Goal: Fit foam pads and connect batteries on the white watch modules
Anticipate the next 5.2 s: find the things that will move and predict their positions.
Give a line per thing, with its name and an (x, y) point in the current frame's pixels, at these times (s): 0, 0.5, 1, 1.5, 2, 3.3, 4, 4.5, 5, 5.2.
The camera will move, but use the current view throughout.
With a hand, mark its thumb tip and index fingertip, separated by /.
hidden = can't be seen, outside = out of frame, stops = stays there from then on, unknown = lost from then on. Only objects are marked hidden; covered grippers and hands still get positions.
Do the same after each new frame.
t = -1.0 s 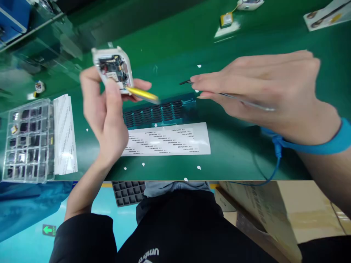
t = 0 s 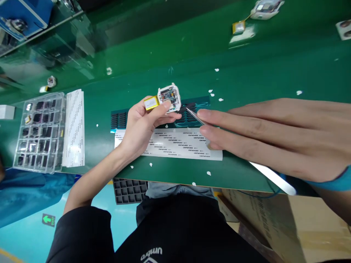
metal tweezers: (244, 156) (214, 151) (217, 156) (222, 142) (227, 140) (230, 138) (213, 144) (247, 88) (215, 122) (210, 119)
white watch module with battery: (169, 99) (168, 107) (169, 110) (170, 110) (166, 109) (140, 51) (125, 59) stops
white watch module with battery: (266, 9) (266, 9) (266, 9) (266, 9) (266, 9) (266, 9) (224, 19) (202, 96) (184, 125) (184, 124)
black foam pad strip: (184, 107) (174, 115) (174, 120) (175, 120) hidden hidden hidden hidden hidden hidden
left hand: (173, 102)/(166, 104) (173, 105)/(158, 115) (174, 108)/(158, 120) (177, 106)/(170, 100) (176, 107)/(172, 98) (146, 65)/(137, 52) (210, 34)/(206, 25) (203, 86)/(181, 89) (194, 117)/(181, 117) (191, 121)/(187, 115)
right hand: (212, 136)/(194, 140) (196, 136)/(182, 141) (199, 137)/(187, 140) (197, 133)/(176, 125) (203, 129)/(178, 121) (202, 124)/(194, 120) (198, 138)/(191, 133) (229, 90)/(214, 93) (196, 121)/(197, 124) (194, 121)/(192, 121)

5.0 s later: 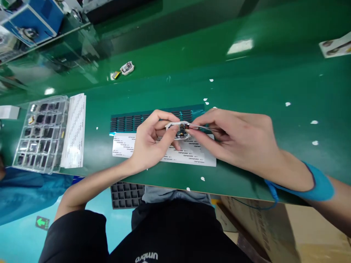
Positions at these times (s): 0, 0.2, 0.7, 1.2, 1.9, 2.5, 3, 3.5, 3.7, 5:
metal tweezers: (206, 129) (202, 126) (203, 139) (199, 144) (206, 150) (206, 148) (208, 146) (201, 161) (193, 159) hidden
white watch module with battery: (179, 131) (176, 129) (176, 131) (175, 137) (180, 144) (179, 139) (176, 137) (177, 138) (176, 138) (185, 146)
left hand: (186, 124)/(176, 123) (184, 127)/(182, 121) (182, 128)/(186, 122) (181, 132)/(187, 128) (198, 142)/(189, 138) (201, 145)/(181, 133) (197, 140)/(177, 131) (200, 143)/(177, 132) (197, 140)/(176, 133) (191, 153)/(196, 146)
right hand: (189, 128)/(190, 131) (187, 127)/(186, 128) (192, 129)/(186, 131) (189, 132)/(185, 134) (208, 127)/(187, 131) (204, 129)/(188, 130) (209, 125)/(190, 128) (194, 144)/(178, 134) (191, 144)/(178, 126) unknown

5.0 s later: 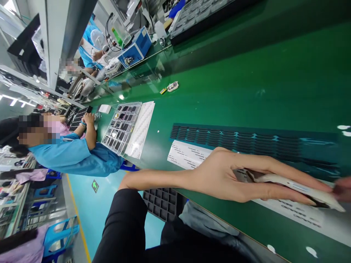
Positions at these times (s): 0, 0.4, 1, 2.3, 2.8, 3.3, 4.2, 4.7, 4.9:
white watch module with battery: (296, 190) (280, 182) (263, 179) (278, 186) (303, 190) (302, 188) (306, 179) (317, 193) (308, 193)
small white adhesive pad: hidden hidden hidden outside (330, 184) (320, 180) hidden hidden hidden
left hand: (301, 203)/(317, 196) (278, 181)/(287, 179) (281, 182)/(289, 183) (284, 187)/(292, 181) (315, 209)/(332, 182) (325, 209)/(335, 180) (307, 182)/(340, 176) (304, 192)/(329, 197) (303, 187)/(315, 186)

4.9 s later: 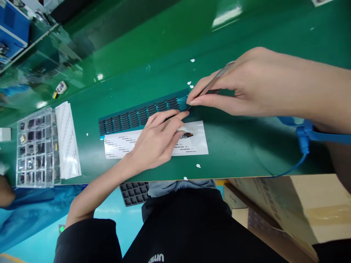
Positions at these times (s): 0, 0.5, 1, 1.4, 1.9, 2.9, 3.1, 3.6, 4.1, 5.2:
metal tweezers: (251, 41) (253, 42) (228, 102) (216, 150) (193, 151) (199, 148) (201, 143) (204, 130) (201, 130) (205, 115)
white watch module with battery: (185, 134) (185, 136) (145, 106) (141, 107) (143, 112) (145, 112) (143, 112) (137, 87) (104, 57) (104, 57)
white watch module with battery: outside outside outside outside outside outside outside outside outside (159, 118)
black foam pad strip: (186, 110) (188, 78) (164, 81) (157, 109) (152, 119) (156, 122) (154, 122) hidden hidden hidden
left hand: (181, 132)/(187, 128) (182, 133)/(187, 130) (149, 104)/(158, 114) (151, 105)/(146, 109) (153, 111)/(137, 122) (156, 110)/(149, 99) (153, 112)/(147, 101) (143, 92)/(136, 76) (175, 12)/(174, 6) (167, 117)/(156, 118)

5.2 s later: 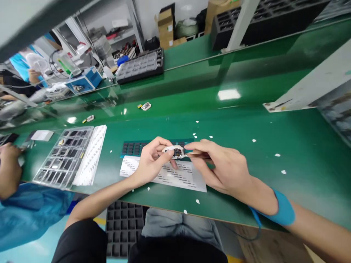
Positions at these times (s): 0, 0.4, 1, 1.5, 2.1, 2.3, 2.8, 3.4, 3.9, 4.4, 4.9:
metal tweezers: (202, 156) (196, 174) (187, 176) (193, 172) (194, 177) (197, 161) (190, 173) (191, 173) (189, 177) (198, 177) (205, 154)
white watch module with battery: (174, 151) (175, 154) (173, 161) (172, 162) (174, 164) (173, 162) (172, 160) (173, 161) (175, 159) (174, 159) (178, 163)
left hand: (181, 151)/(172, 150) (179, 153)/(179, 149) (175, 158)/(183, 153) (176, 157)/(179, 159) (176, 157)/(180, 160) (176, 156)/(175, 156) (182, 161)/(166, 154) (182, 159)/(167, 154) (180, 158)/(170, 156) (174, 157)/(168, 158) (184, 167)/(177, 158)
right hand: (193, 152)/(185, 151) (183, 154)/(181, 158) (189, 160)/(179, 161) (183, 156)/(179, 159) (194, 153)/(181, 153) (199, 145)/(184, 140) (192, 157)/(176, 149) (194, 155)/(181, 155) (194, 159)/(177, 152) (188, 157)/(175, 154) (178, 157)/(179, 161)

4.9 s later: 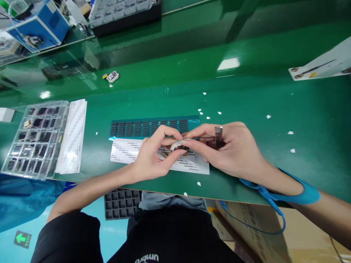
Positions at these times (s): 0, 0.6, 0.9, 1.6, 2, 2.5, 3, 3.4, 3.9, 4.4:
metal tweezers: (218, 136) (256, 99) (239, 104) (208, 139) (209, 138) (232, 107) (228, 114) (219, 118) (218, 118) (242, 124)
white watch module with battery: (180, 147) (180, 142) (179, 147) (184, 148) (183, 149) (181, 150) (186, 151) (187, 154) stops
small white adhesive pad: hidden hidden hidden hidden hidden (206, 146) (188, 149) (186, 149) (186, 149) hidden
left hand: (187, 151)/(179, 140) (188, 138)/(185, 136) (191, 147)/(183, 143) (192, 148)/(184, 148) (189, 146)/(184, 147) (191, 147)/(188, 145) (191, 164)/(191, 147) (189, 163)/(196, 146) (189, 163)/(195, 144) (188, 156)/(191, 151)
right hand: (182, 140)/(182, 144) (286, 60)/(226, 104) (203, 113)/(209, 130) (192, 149)/(200, 159) (194, 152)/(201, 165) (219, 111)/(216, 126) (201, 125)/(204, 139) (187, 131)/(197, 139) (191, 130)/(198, 140) (198, 134)/(197, 144)

